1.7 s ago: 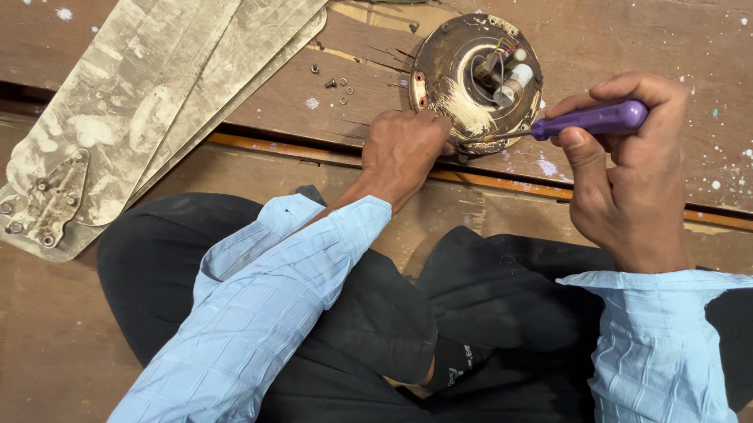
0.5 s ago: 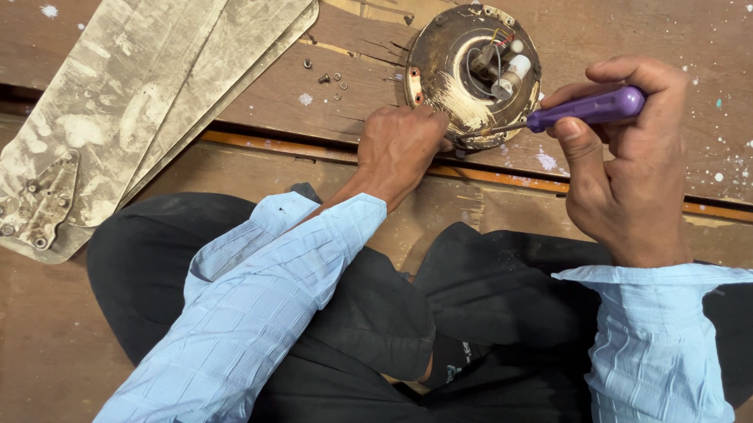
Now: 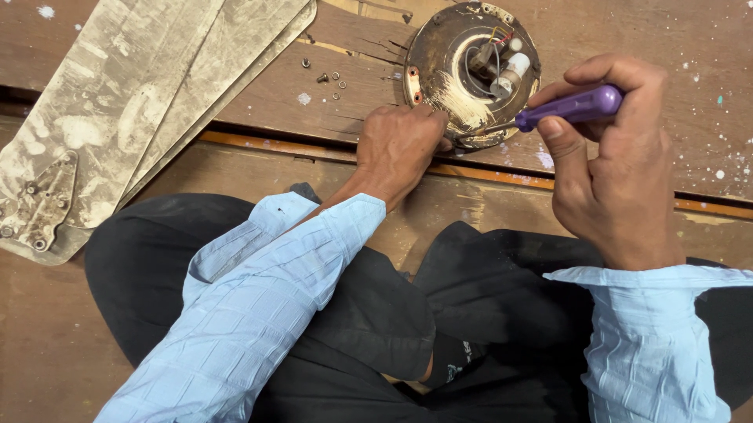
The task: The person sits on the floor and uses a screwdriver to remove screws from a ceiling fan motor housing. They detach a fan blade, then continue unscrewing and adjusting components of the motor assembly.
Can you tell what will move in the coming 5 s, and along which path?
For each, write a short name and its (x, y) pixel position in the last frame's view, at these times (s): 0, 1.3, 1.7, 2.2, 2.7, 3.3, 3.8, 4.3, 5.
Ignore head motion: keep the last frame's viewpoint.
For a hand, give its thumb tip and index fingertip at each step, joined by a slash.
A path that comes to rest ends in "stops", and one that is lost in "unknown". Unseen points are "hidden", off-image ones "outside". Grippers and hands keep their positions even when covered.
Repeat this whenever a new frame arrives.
purple-handled screwdriver: (535, 119) (528, 132) (537, 133) (537, 133) (551, 144) (552, 161) (581, 158) (541, 139) (633, 109)
round ceiling fan motor housing: (472, 75) (466, 77) (466, 79) (463, 79) (465, 77) (465, 80) (463, 74) (503, 94) (495, 101)
left hand: (451, 144)/(430, 134) (455, 135)/(459, 126) (442, 134)/(457, 133) (447, 142)/(457, 137) (461, 138)/(479, 139) (432, 144)/(403, 151) (426, 143)/(400, 145) (433, 89)/(423, 90) (434, 118)/(411, 130)
right hand: (540, 111)/(586, 84) (532, 131)/(570, 103) (544, 132)/(581, 105) (540, 134)/(581, 105) (643, 117)/(595, 154) (659, 130)/(585, 186) (708, 129)/(631, 184) (652, 131)/(582, 183) (730, 87)/(724, 141)

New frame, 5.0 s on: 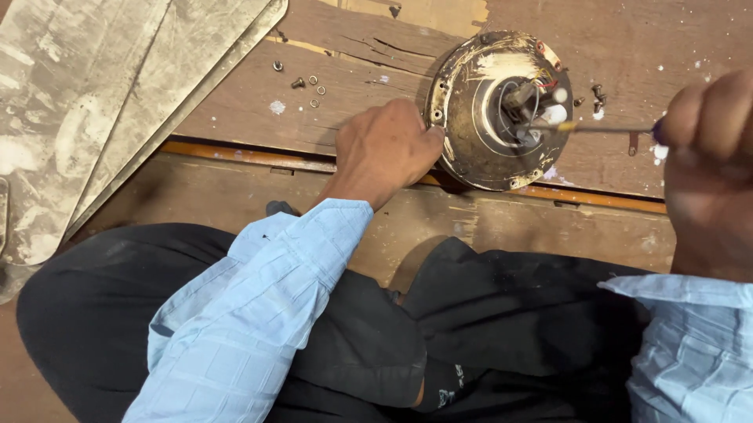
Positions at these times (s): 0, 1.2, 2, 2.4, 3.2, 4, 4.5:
purple-handled screwdriver: (653, 130) (598, 168) (600, 148) (619, 148) (604, 149) (593, 149) (513, 171)
round ceiling fan motor housing: (500, 112) (515, 109) (533, 113) (537, 112) (535, 112) (537, 112) (522, 119)
left hand: (435, 129)/(411, 141) (448, 113)/(424, 125) (467, 107)/(465, 90) (477, 101)/(469, 84) (471, 106)/(464, 92) (468, 106)/(463, 87) (456, 98)/(456, 82)
right hand: outside outside/(682, 203) (652, 162)/(640, 144) (671, 167)/(658, 152) (635, 164)/(634, 152) (615, 166)/(611, 153) (524, 209)/(533, 181)

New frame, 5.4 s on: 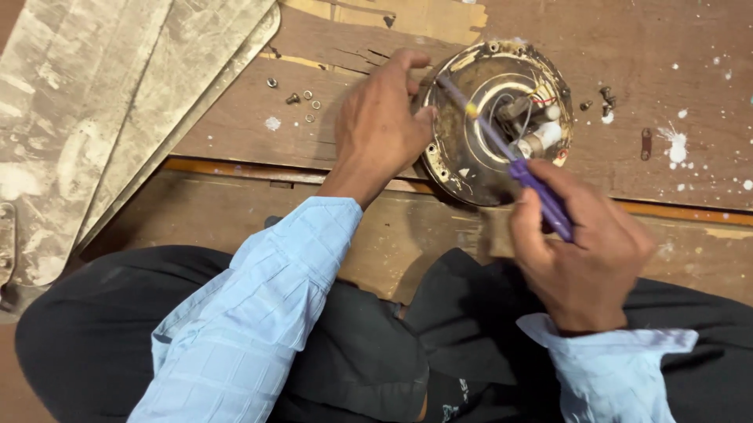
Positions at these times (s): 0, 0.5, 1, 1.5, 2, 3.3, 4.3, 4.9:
purple-handled screwdriver: (509, 159) (517, 155) (518, 153) (496, 157) (472, 155) (520, 120) (434, 68) (408, 65)
round ceiling fan motor housing: (494, 122) (491, 121) (494, 121) (497, 118) (493, 121) (455, 120) (431, 109) (429, 110)
left hand: (430, 114)/(423, 67) (427, 116)/(433, 76) (429, 115)/(433, 77) (428, 110)/(429, 75) (427, 113)/(422, 90) (378, 108)/(379, 95) (364, 108)/(375, 94) (381, 104)/(376, 100)
right hand: (525, 185)/(536, 161) (536, 179)/(550, 161) (537, 176)/(552, 156) (504, 201)/(515, 163) (476, 181)/(485, 142) (540, 106)/(556, 99) (430, 55)/(448, 59) (393, 55)/(418, 58)

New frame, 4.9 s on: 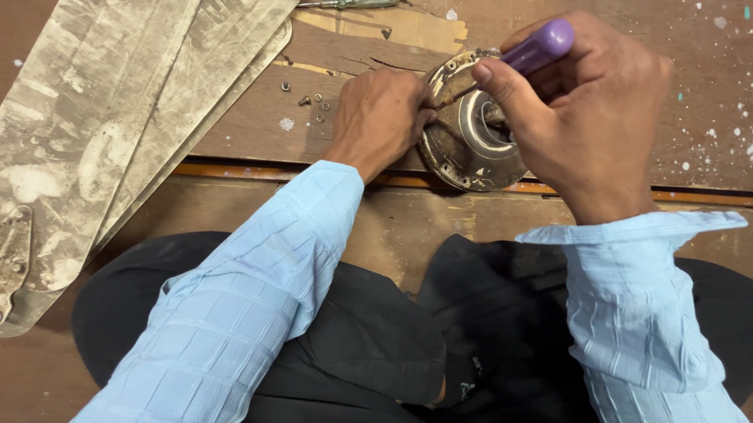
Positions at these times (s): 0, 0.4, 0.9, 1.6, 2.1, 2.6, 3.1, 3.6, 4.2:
purple-handled screwdriver: (501, 71) (505, 72) (505, 74) (506, 86) (528, 111) (537, 91) (530, 91) (514, 92) (502, 88)
round ceiling fan motor housing: (482, 120) (482, 120) (481, 121) (484, 119) (493, 116) (492, 119) (492, 120) (489, 123) (493, 104)
left hand: (433, 114)/(427, 110) (422, 106)/(418, 109) (421, 107)/(422, 106) (435, 115)/(431, 112) (430, 102)/(428, 111) (431, 109)/(432, 101) (423, 109)/(426, 105) (445, 145)/(422, 109) (452, 142)/(428, 111)
right hand: (487, 60)/(513, 63) (493, 62)/(513, 61) (495, 66)/(513, 66) (487, 88)/(505, 83) (599, 40)/(542, 136) (650, 3)/(590, 106) (625, 31)/(560, 104) (622, 16)/(550, 107) (612, 57)/(550, 118)

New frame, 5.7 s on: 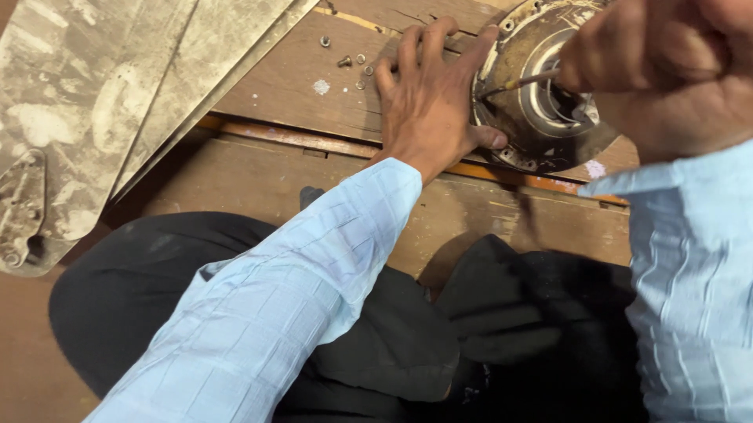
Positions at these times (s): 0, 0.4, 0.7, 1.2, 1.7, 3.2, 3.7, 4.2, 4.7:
purple-handled screwdriver: (571, 71) (568, 79) (583, 106) (568, 96) (574, 74) (574, 106) (566, 71) (581, 87) (553, 104)
round ceiling fan motor housing: (553, 85) (553, 100) (546, 103) (550, 104) (551, 103) (548, 103) (560, 105) (547, 115) (550, 113)
left hand: (500, 149)/(491, 31) (496, 154)/(499, 39) (491, 158)/(490, 47) (493, 157)/(493, 45) (496, 155)/(498, 42) (494, 155)/(495, 45) (499, 149)/(506, 40) (497, 160)/(497, 50) (496, 157)/(502, 48)
right hand: (721, 3)/(686, 92) (693, 10)/(661, 88) (752, 39)/(631, 135) (704, 30)/(641, 137) (684, 3)/(694, 84) (746, 45)/(659, 144) outside/(599, 58) (573, 92)/(661, 77) (595, 121)/(623, 104)

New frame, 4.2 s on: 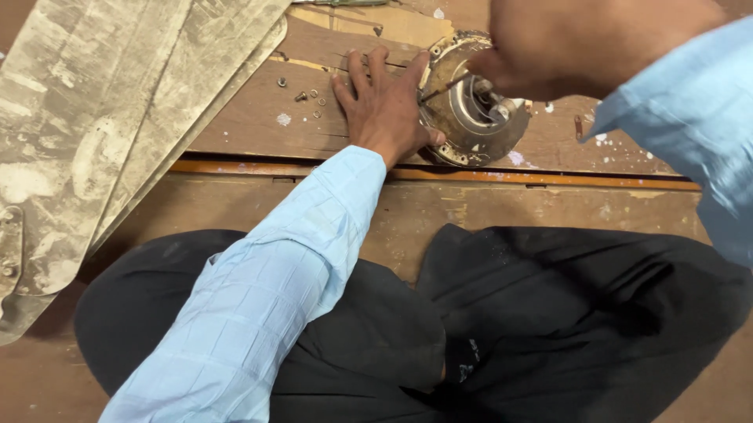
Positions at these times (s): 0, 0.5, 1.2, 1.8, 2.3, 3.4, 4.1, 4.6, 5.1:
purple-handled screwdriver: (482, 66) (461, 79) (472, 77) (486, 74) (535, 85) (486, 103) (497, 102) (474, 108) (496, 114)
round ceiling fan motor housing: (473, 100) (475, 98) (468, 109) (459, 130) (470, 99) (456, 97) (461, 92) stops
left hand: (441, 145)/(423, 54) (440, 142)/(425, 50) (433, 90)/(424, 84) (432, 94)/(441, 73) (464, 133)/(454, 112) (496, 204)/(422, 127) (507, 196)/(429, 141) (514, 199)/(434, 142) (513, 201)/(432, 142)
right hand: (477, 70)/(537, 49) (494, 86)/(509, 70) (470, 69)/(460, 51) (556, 56)/(535, 38) (645, 27)/(598, 75) (475, 108)/(504, 80) (492, 115)/(522, 93) (487, 103)/(481, 87) (497, 105)/(538, 102)

